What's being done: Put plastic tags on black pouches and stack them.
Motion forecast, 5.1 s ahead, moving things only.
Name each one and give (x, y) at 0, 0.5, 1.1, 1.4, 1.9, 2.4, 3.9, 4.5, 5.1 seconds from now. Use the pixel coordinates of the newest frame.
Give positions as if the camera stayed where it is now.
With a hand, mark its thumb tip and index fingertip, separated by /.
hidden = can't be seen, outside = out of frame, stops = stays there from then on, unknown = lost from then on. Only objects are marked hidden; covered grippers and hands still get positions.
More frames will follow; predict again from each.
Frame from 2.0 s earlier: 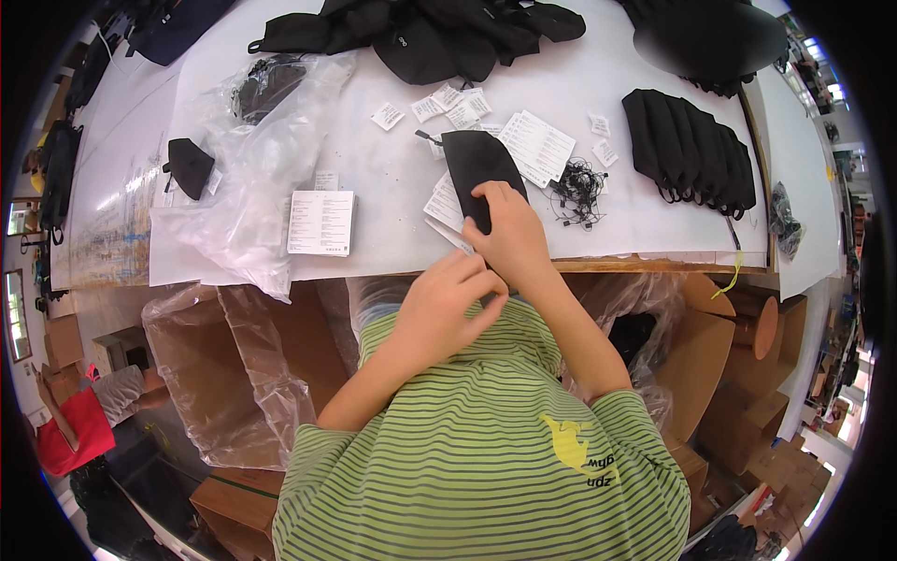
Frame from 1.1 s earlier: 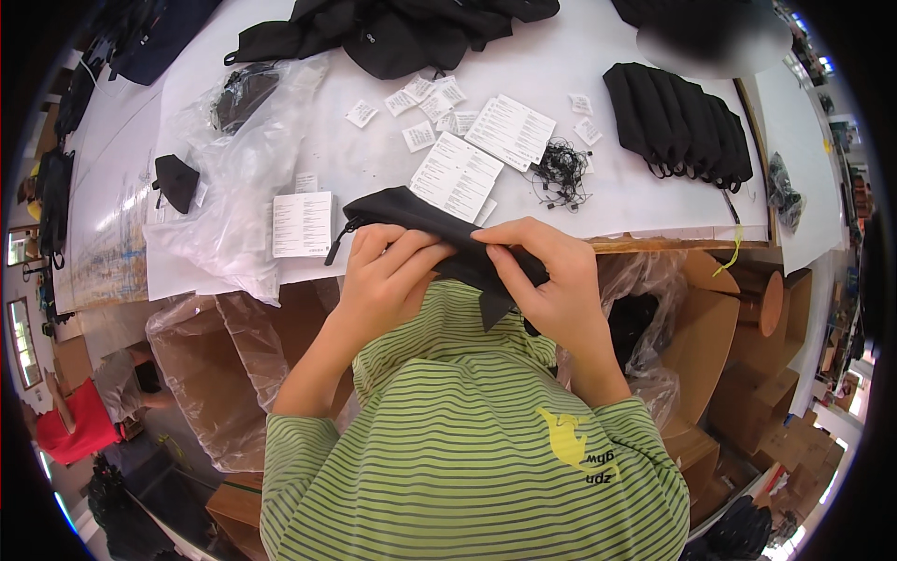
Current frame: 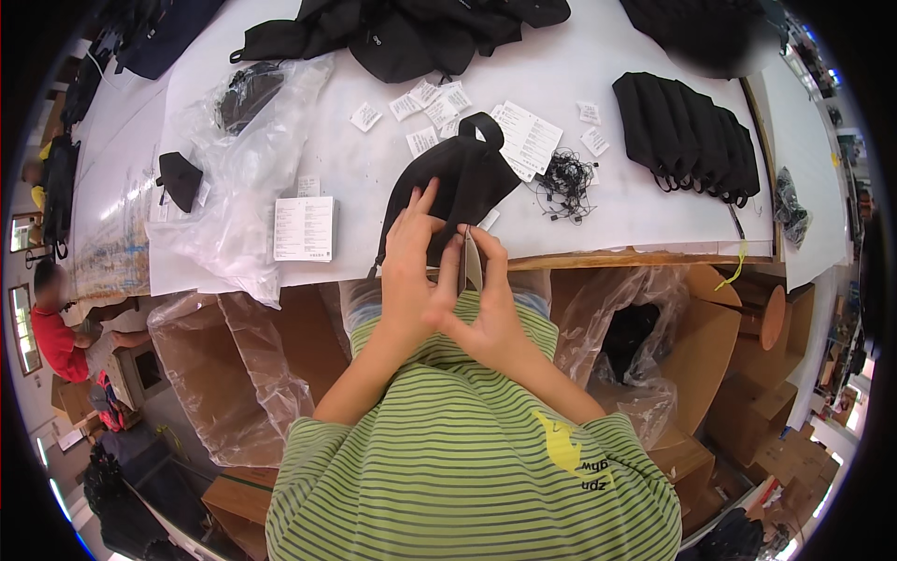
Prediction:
black zip pouch: (448, 189) (418, 238) (472, 302) (474, 311) (481, 311) (484, 323) (440, 191) (476, 235) (476, 247)
black and white hang tag: (471, 261) (609, 218) (620, 217) (574, 203) (473, 273) hidden hidden hidden hidden
left hand: (453, 245)/(440, 233) (397, 265)/(387, 249) (444, 329)/(444, 307) (450, 339)/(450, 318) (468, 332)/(469, 316) (484, 334)/(490, 318) (451, 206)/(451, 185) (489, 266)/(483, 219) (482, 255)/(485, 223)
right hand: (445, 285)/(470, 230) (593, 218)/(594, 208) (626, 210)/(615, 208) (569, 211)/(563, 212) (493, 299)/(520, 298) (496, 321)/(507, 317) (515, 224)/(508, 224) (533, 185)/(543, 161) (544, 208)/(547, 198)

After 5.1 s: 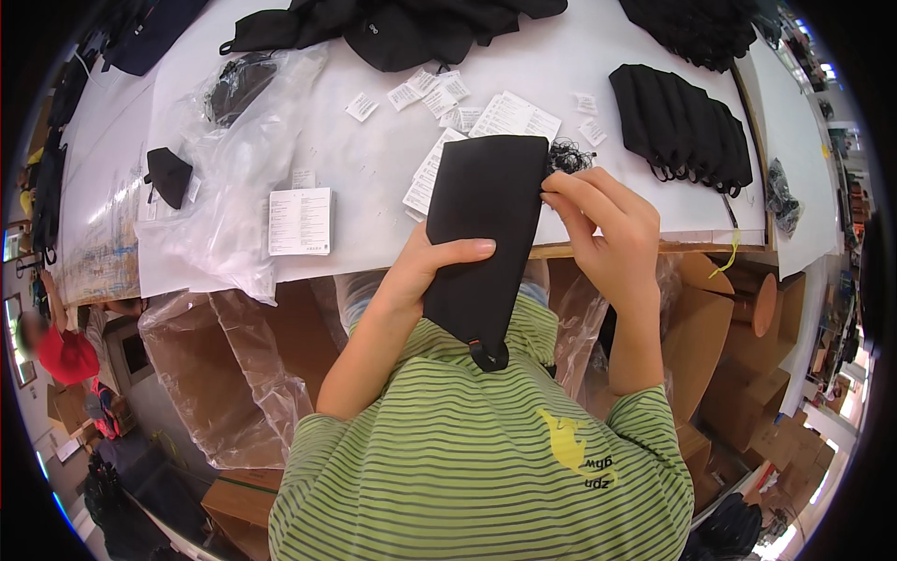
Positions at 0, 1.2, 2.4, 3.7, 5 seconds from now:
black zip pouch: (484, 236) (452, 206) (470, 189) (763, 147) (741, 148)
black and white hang tag: hidden hidden hidden (450, 181) (425, 177)
left hand: (489, 243)/(489, 211) (451, 199)/(466, 192) (442, 210)/(457, 186) (407, 227)/(390, 197) (413, 181)/(400, 169)
right hand: (553, 196)/(557, 185) (504, 298)/(504, 284) (490, 257)/(503, 207) (773, 189)/(769, 185) (551, 189)/(559, 185)

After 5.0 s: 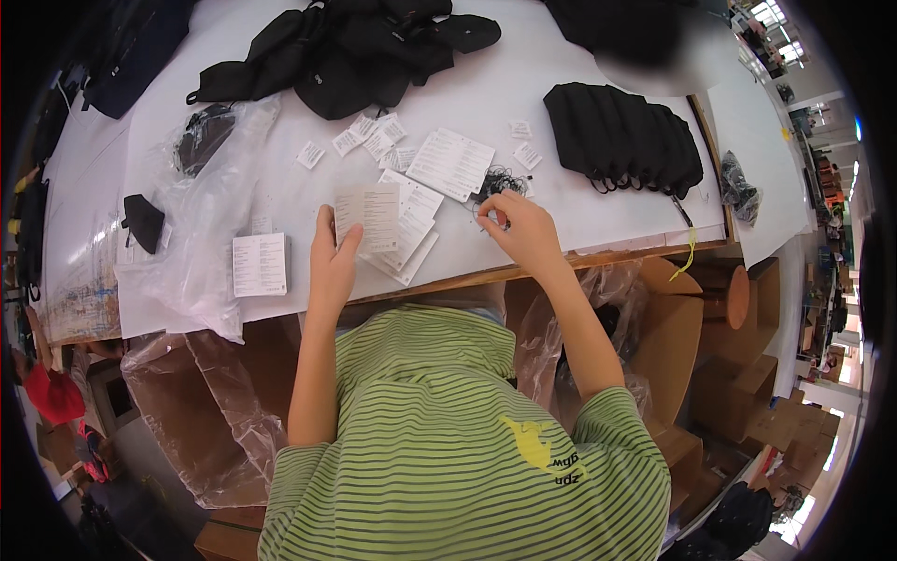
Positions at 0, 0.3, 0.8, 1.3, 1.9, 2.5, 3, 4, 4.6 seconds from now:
black and white hang tag: (367, 219) (362, 235) (365, 240) (368, 236) (392, 254) (395, 272) (397, 282) (438, 277) (460, 253)
black tag string: hidden (484, 207) (511, 162) (564, 216) (555, 210) (427, 258) (428, 261) (444, 252) (477, 238)
left hand: (356, 223)/(345, 213) (349, 238)/(338, 216) (390, 245)/(358, 216) (386, 247)/(378, 221) (404, 256)/(401, 242) (409, 274)/(404, 249) (410, 283)/(408, 260) (282, 59)/(291, 70) (296, 45)/(304, 45)
right hand: (490, 217)/(497, 212) (482, 214)/(492, 211) (528, 161)/(525, 163) (587, 225)/(592, 221) (566, 214)/(573, 209) (432, 264)/(436, 233) (428, 269)/(434, 251) (449, 273)/(450, 273) (473, 264)/(473, 265)

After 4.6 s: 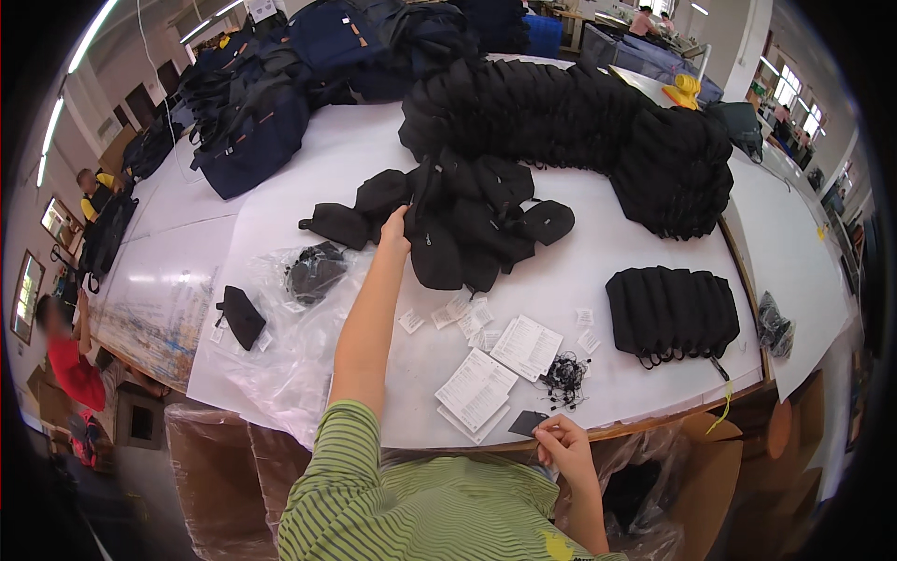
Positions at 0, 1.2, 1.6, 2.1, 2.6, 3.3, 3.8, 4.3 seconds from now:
black and white hang tag: (528, 424) (533, 430) (527, 421) (506, 446) (506, 434) hidden hidden (513, 471)
black tag string: (544, 412) (541, 413) (495, 426) (502, 432) (509, 437) (504, 438) (499, 438) hidden
black zip pouch: (426, 196) (506, 356) (503, 373) (501, 382) (501, 382) (501, 382) (501, 382) (506, 369)
black zip pouch: (436, 255) (458, 356) stops
left hand: (408, 205)/(414, 206) (499, 421)/(508, 414) (489, 427)/(486, 417) (472, 421)/(473, 419) (498, 443)/(496, 439) (496, 445)/(494, 439) (493, 446)/(490, 441) (510, 468)/(514, 459)
right hand: (538, 433)/(538, 434) (536, 430)/(541, 428) (504, 434)/(505, 426) (531, 434)/(537, 427) (523, 437)/(521, 438) (509, 439)/(511, 440) (503, 440)/(506, 442) (503, 398)/(512, 378)

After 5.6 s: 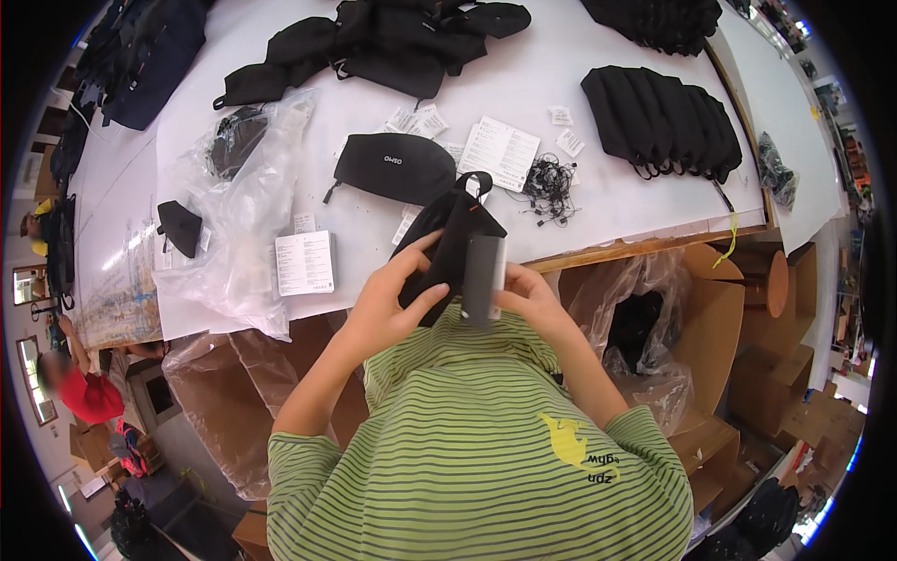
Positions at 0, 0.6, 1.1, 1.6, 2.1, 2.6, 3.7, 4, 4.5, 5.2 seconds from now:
black and white hang tag: (484, 280) (551, 248) (592, 205) (560, 216) hidden hidden hidden hidden hidden hidden
black tag string: hidden (502, 233) (546, 248) hidden hidden hidden hidden hidden hidden hidden
black zip pouch: (446, 245) (428, 276) (463, 311) (470, 308) (480, 320) (461, 312) (431, 209) (449, 219) (496, 256) (433, 209)
left hand: (441, 289)/(424, 276) (415, 300)/(402, 288) (434, 334)/(429, 314) (444, 341)/(439, 321) (462, 330)/(461, 318) (412, 125)/(398, 108) (455, 239)/(452, 211) (443, 222)/(441, 205) (499, 260)/(491, 237) (422, 192)/(443, 186)
right hand: (486, 299)/(475, 266) (547, 263)/(544, 237) (604, 191)/(592, 198) (569, 189)/(555, 202) (481, 311)/(489, 310) (481, 315)/(477, 292) (474, 260)/(498, 248) (527, 242)/(520, 264) (553, 178)/(540, 160) (488, 280)/(496, 272)

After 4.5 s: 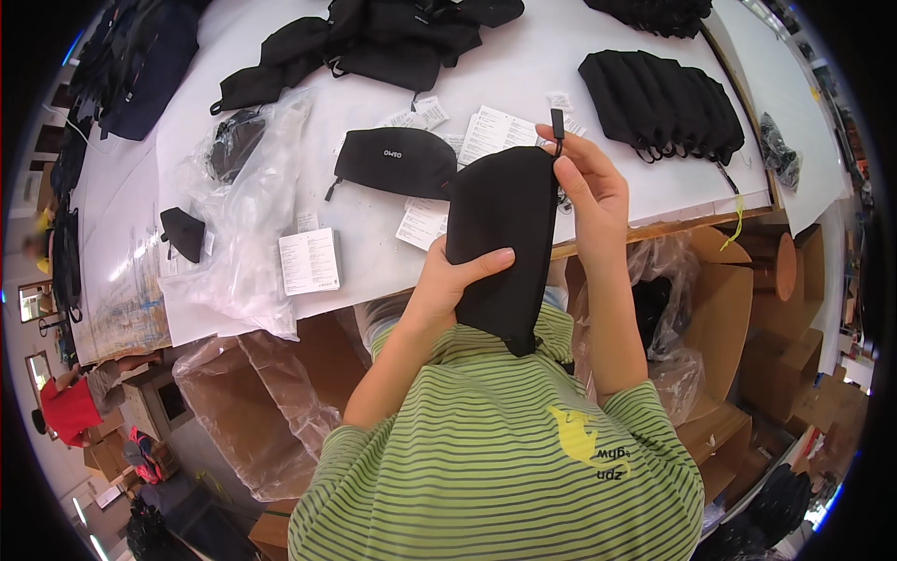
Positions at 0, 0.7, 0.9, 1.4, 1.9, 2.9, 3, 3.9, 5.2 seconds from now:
black zip pouch: (502, 241) (438, 194) (436, 197) (434, 199) (428, 203) (434, 207) (424, 204) (402, 199) (415, 204)
left hand: (505, 246)/(496, 225) (424, 181)/(445, 175) (422, 182)/(445, 177) (425, 183)/(444, 177) (412, 183)/(427, 179) (439, 206)/(445, 190) (424, 199)/(437, 190) (382, 186)/(410, 180) (421, 204)/(432, 191)
right hand: (556, 162)/(542, 145) (494, 267)/(503, 258) (492, 282)/(500, 275) (488, 268)/(503, 253) (493, 268)/(496, 255) (480, 223)/(487, 208) (474, 244)/(481, 229) (495, 272)/(490, 248) (471, 262)/(469, 258)

